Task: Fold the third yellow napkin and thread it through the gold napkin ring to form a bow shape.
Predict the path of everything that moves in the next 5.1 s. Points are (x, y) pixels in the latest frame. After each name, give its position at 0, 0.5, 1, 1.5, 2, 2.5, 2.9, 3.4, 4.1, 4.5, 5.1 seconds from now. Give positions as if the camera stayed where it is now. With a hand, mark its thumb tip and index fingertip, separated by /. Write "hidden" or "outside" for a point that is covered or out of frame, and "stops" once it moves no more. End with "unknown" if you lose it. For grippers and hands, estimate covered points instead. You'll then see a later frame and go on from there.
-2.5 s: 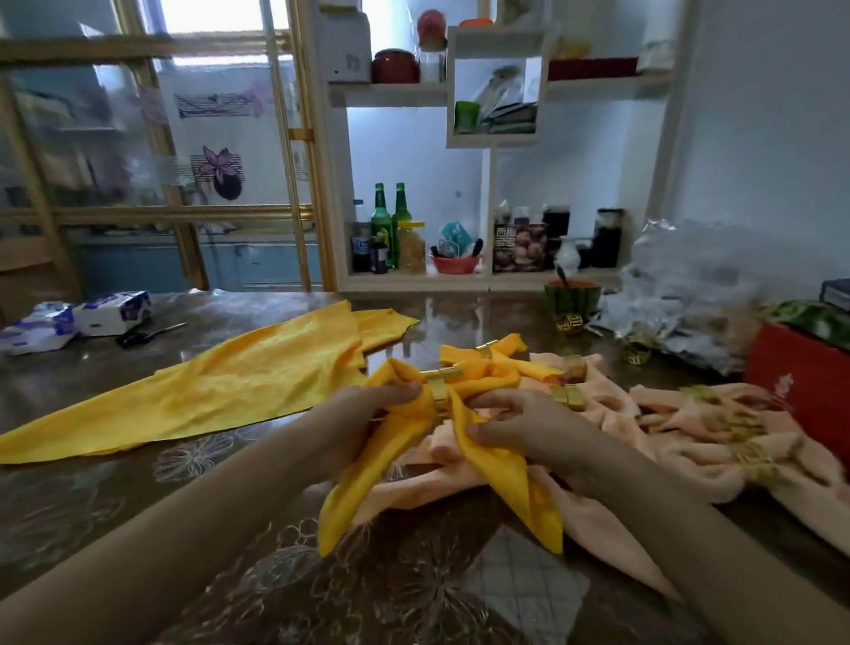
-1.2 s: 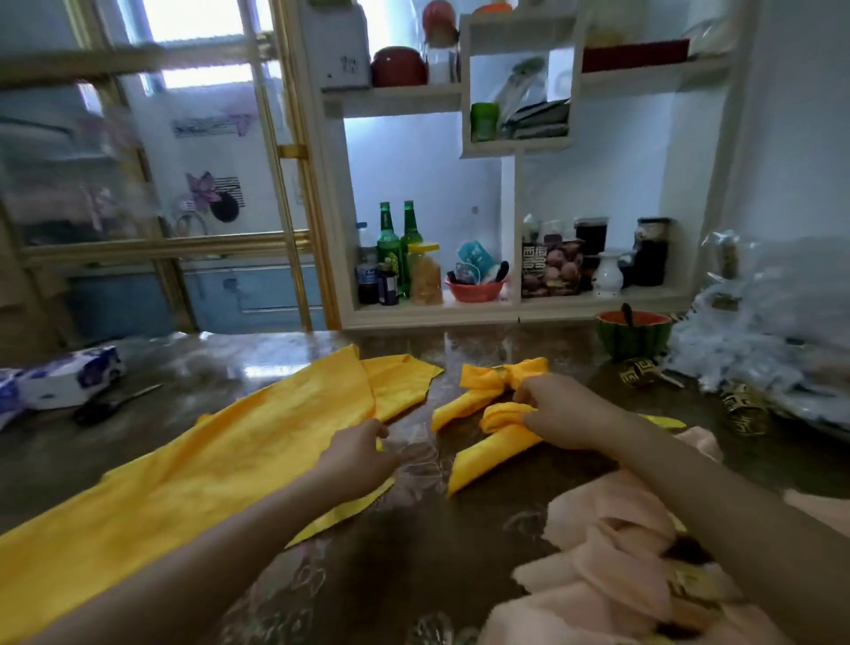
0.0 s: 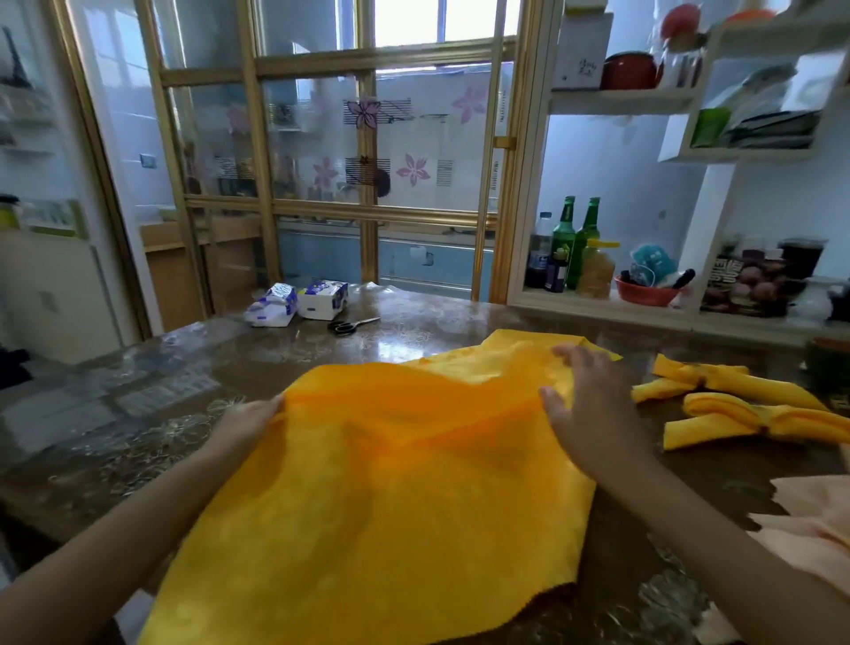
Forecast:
yellow patterned napkin: (392, 492) (390, 501) (378, 508) (389, 505) (370, 494) (338, 475) (332, 481) (312, 429) (386, 508) (382, 512) (376, 486)
left hand: (294, 394)/(295, 406) (359, 526)/(354, 474) (347, 529)/(344, 479) (336, 505)/(345, 483) (278, 507)/(303, 463) (315, 508)/(325, 532) (218, 509)/(228, 526) (317, 457)/(314, 427) (322, 487)/(313, 447) (286, 465)/(263, 453) (285, 418)/(275, 414)
right hand: (542, 378)/(556, 335) (438, 553)/(450, 493) (464, 530)/(469, 528) (506, 548)/(488, 518) (471, 537)/(469, 542) (426, 540)/(415, 475) (443, 533)/(429, 526) (401, 487)/(387, 456) (463, 503)/(471, 455) (481, 469)/(497, 464) (476, 430)/(486, 422)

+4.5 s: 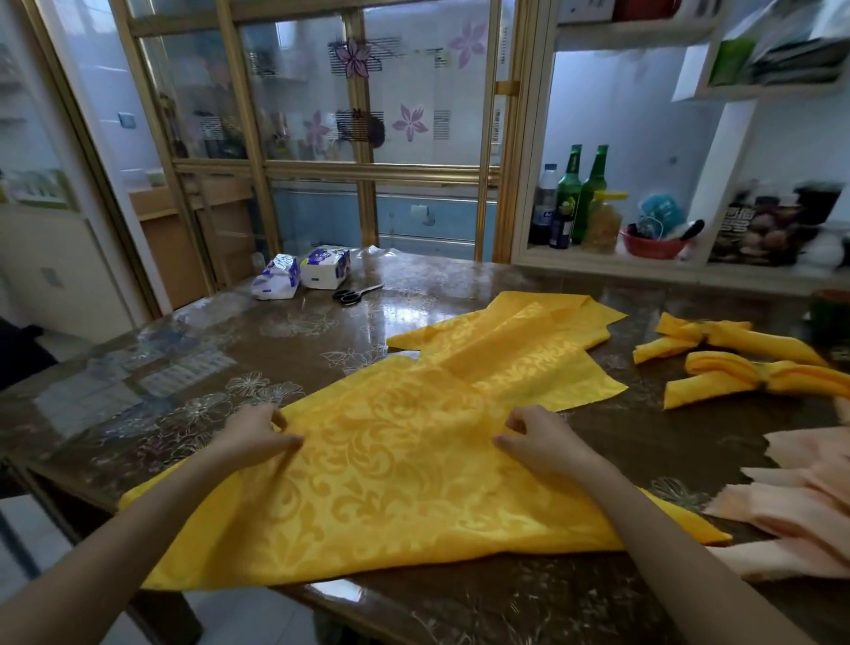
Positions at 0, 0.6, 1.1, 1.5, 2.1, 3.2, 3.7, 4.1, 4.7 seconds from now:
yellow patterned napkin: (398, 479) (391, 455) (375, 459) (375, 459) (375, 459) (399, 453) (411, 446) stops
pile of yellow napkins: (525, 346) (525, 346) (519, 327) (504, 319) stops
left hand: (306, 437)/(283, 427) (300, 393)/(290, 389) (435, 408)/(414, 410) (448, 425)/(431, 396) (439, 445)/(428, 409) (292, 418)/(279, 420) (292, 401)/(286, 410) (390, 471)/(385, 431) (138, 450)/(126, 411)
right hand: (488, 436)/(503, 429) (483, 397)/(492, 389) (462, 369)/(471, 351) (454, 327)/(474, 321) (449, 417)/(443, 389) (519, 417)/(539, 420) (543, 406)/(557, 420) (403, 478)/(393, 433) (410, 498)/(396, 443)

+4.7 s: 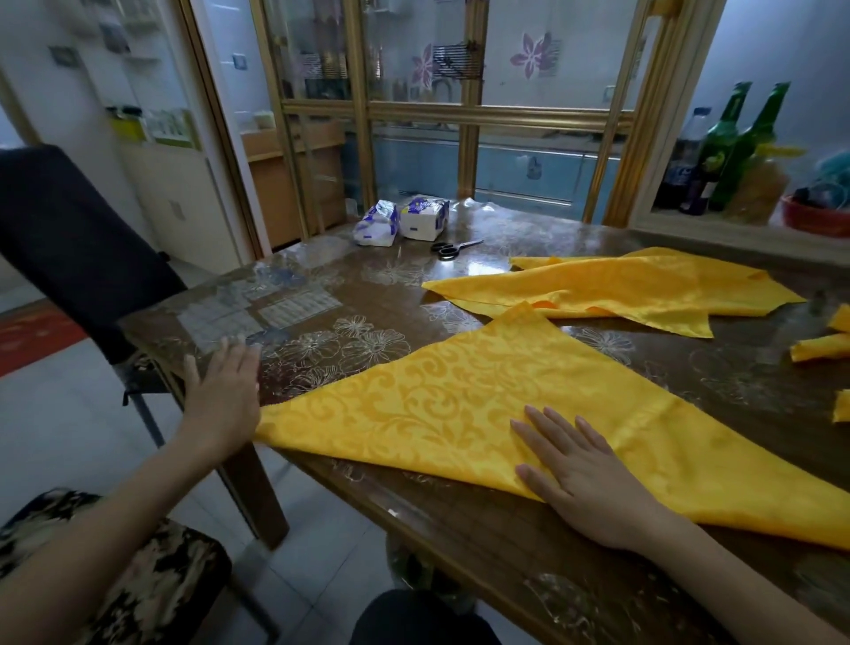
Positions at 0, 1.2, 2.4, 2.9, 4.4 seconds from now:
yellow patterned napkin: (505, 412) (505, 412) (547, 409) (540, 418) (544, 420)
left hand: (267, 376)/(257, 339) (509, 376)/(497, 348) (503, 327)/(518, 327) (516, 350)/(527, 324) (524, 357)/(540, 323)
right hand: (536, 473)/(507, 410) (591, 380)/(594, 347) (593, 322)/(579, 321) (568, 350)/(552, 338) (560, 350)/(571, 355)

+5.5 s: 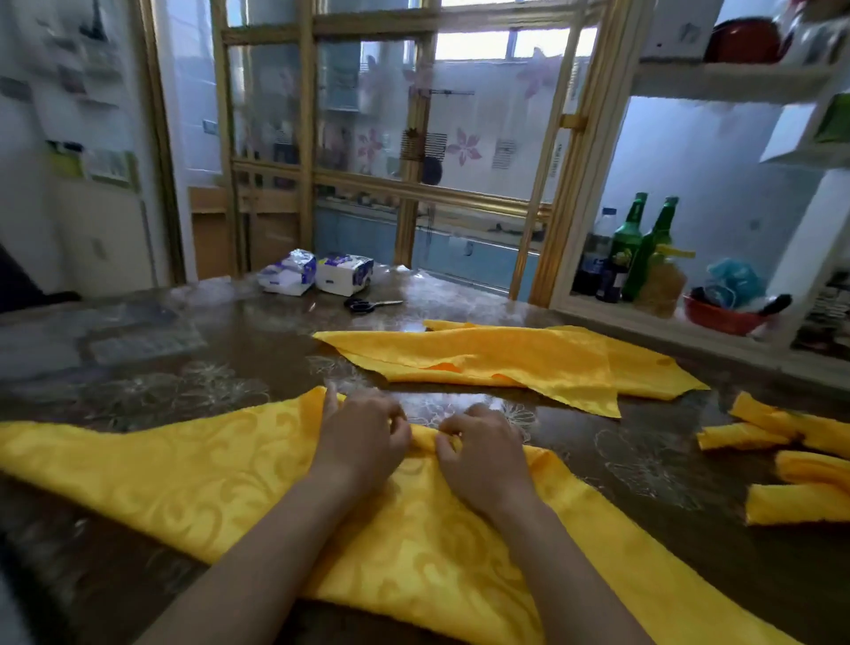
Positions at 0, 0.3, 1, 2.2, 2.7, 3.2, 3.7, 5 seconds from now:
yellow patterned napkin: (418, 512) (416, 519) (418, 526) (423, 500) (417, 481) (413, 479) (398, 471) (413, 463)
left hand: (409, 412)/(408, 419) (392, 426)/(416, 402) (382, 433)/(384, 406) (396, 437)/(383, 433) (350, 420)/(363, 407) (369, 426)/(357, 422) (362, 428)/(347, 397) (366, 443)/(390, 420)
right hand: (436, 428)/(434, 420) (443, 439)/(432, 429) (452, 469)/(447, 458) (475, 465)/(468, 467) (504, 447)/(480, 442) (482, 422)/(474, 411) (427, 442)/(449, 418) (457, 452)/(434, 439)

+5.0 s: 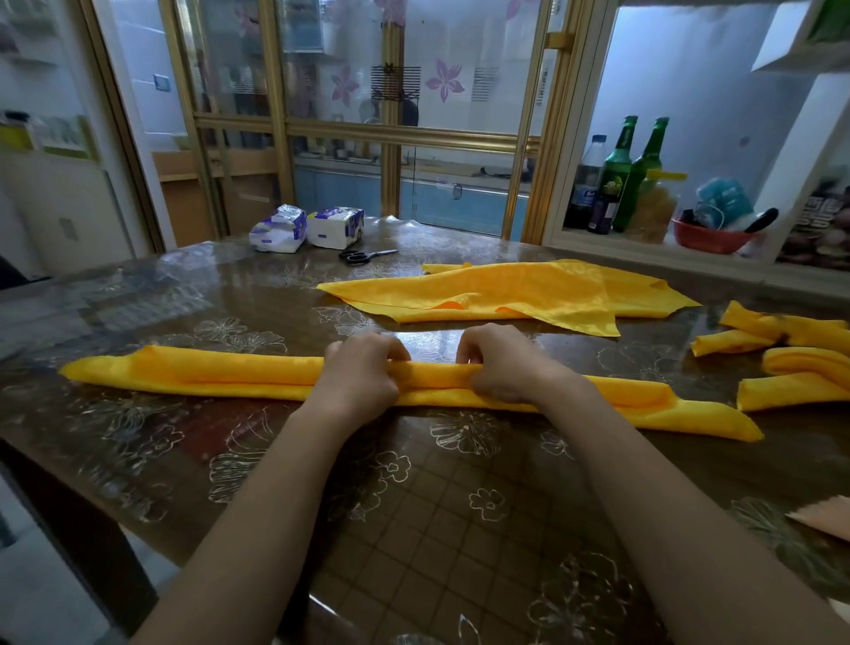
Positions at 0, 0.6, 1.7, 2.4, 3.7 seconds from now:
yellow patterned napkin: (436, 384) (448, 393) (481, 389) (415, 409) (413, 453)
left hand: (389, 369)/(410, 348) (436, 368)/(412, 367) (465, 353)/(452, 380) (360, 359)/(378, 355) (396, 372)/(368, 360)
right hand: (475, 371)/(453, 361) (459, 348)/(466, 347) (494, 381)/(502, 379) (421, 395)/(401, 359) (407, 426)/(421, 430)

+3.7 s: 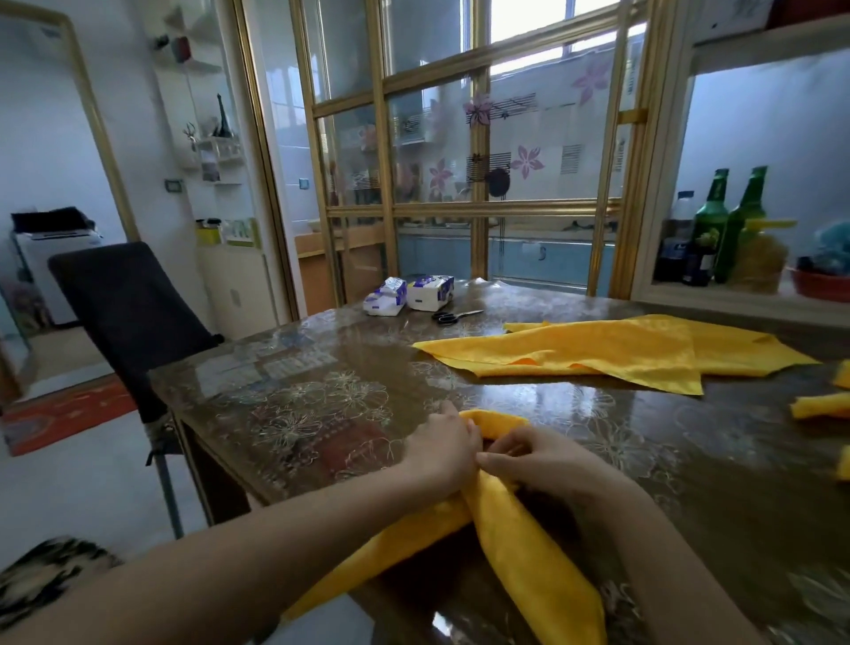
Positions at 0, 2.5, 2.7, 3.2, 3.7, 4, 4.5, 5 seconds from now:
yellow patterned napkin: (481, 485) (670, 403) (572, 399) (528, 466) (530, 469) (529, 471) (528, 476) (527, 455)
gold napkin ring: hidden outside outside (663, 515) (712, 557) (674, 511) (652, 527) (610, 500)
left hand: (469, 418)/(449, 408) (703, 400)/(668, 394) (616, 395)/(597, 389) (574, 541)/(611, 491) (605, 535)/(621, 486) (626, 524)/(639, 508) (628, 560)/(658, 485) (612, 509)/(633, 457)
right hand: (474, 461)/(487, 465) outside outside (640, 528)/(671, 539) (719, 549)/(713, 555) (689, 514)/(681, 534) (654, 533)/(657, 560) (634, 512)/(631, 519)

